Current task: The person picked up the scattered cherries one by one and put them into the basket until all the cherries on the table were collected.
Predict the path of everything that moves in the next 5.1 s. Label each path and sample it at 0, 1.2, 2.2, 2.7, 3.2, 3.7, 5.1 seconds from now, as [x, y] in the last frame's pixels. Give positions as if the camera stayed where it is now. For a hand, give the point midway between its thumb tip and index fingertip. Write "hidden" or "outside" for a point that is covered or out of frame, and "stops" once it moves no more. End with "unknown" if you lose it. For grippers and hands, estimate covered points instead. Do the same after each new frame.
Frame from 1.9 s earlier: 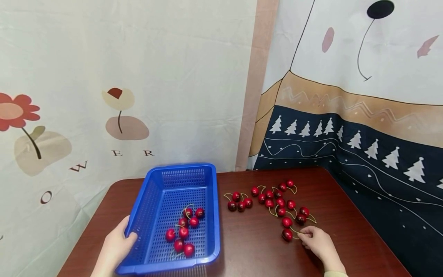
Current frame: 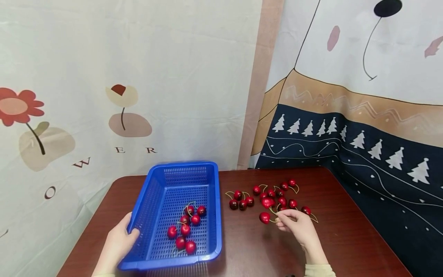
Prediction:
pair of red cherries: [267, 211] [207, 212] [200, 234] [202, 235] [201, 236] [201, 230] [201, 230]
right hand: [273, 216] [211, 206] [196, 223] [197, 225] [195, 228] [185, 225] [239, 201]

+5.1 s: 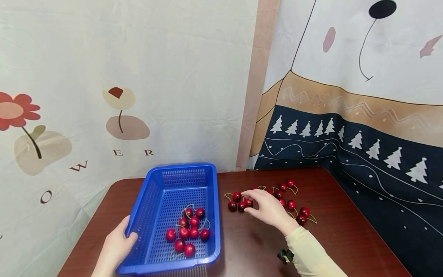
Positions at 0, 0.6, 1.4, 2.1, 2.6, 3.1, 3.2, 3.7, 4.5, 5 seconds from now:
right hand: [238, 203] [257, 209] [268, 216] [279, 209] [301, 210] [309, 219] stops

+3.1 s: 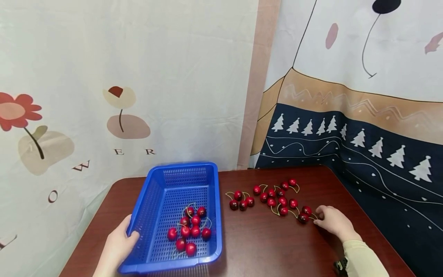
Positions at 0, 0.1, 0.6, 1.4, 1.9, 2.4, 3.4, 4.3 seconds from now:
pair of red cherries: [305, 215] [305, 215] [305, 215] [303, 215] [304, 216] [304, 215] [250, 193] [188, 198]
right hand: [311, 218] [311, 219] [311, 220] [311, 218] [313, 219] [309, 208] [249, 181] [185, 185]

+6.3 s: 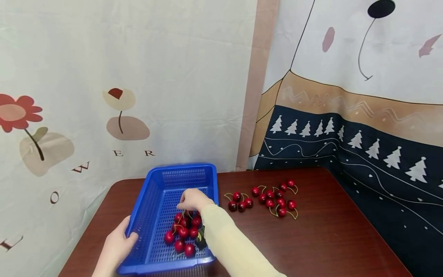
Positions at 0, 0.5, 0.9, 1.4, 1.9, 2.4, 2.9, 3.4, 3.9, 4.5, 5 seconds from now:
right hand: [173, 209] [176, 197] [184, 190] [204, 184] [226, 185] [235, 191] [237, 193] [237, 193] [237, 195] [239, 198] [240, 200]

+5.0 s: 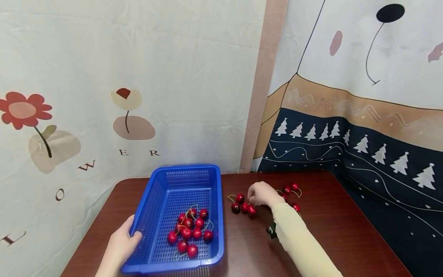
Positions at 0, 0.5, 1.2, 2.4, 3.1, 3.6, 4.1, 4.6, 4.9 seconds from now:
pair of red cherries: [249, 209] [244, 201] [231, 190] [182, 195] [167, 205] [170, 218] [169, 227] stops
right hand: [244, 201] [243, 196] [235, 187] [184, 190] [168, 198] [168, 211] [169, 219] [167, 213] [168, 203]

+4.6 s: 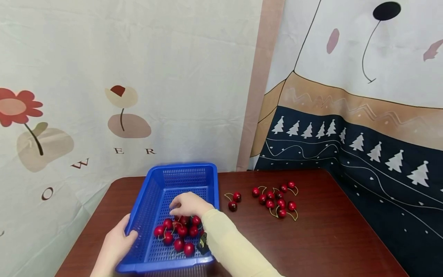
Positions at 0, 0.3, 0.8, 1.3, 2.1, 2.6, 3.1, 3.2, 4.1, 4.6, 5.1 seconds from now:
right hand: [163, 212] [164, 202] [172, 183] [185, 179] [211, 180] [218, 188] [218, 194] [218, 195] [221, 197] [230, 197] [231, 189]

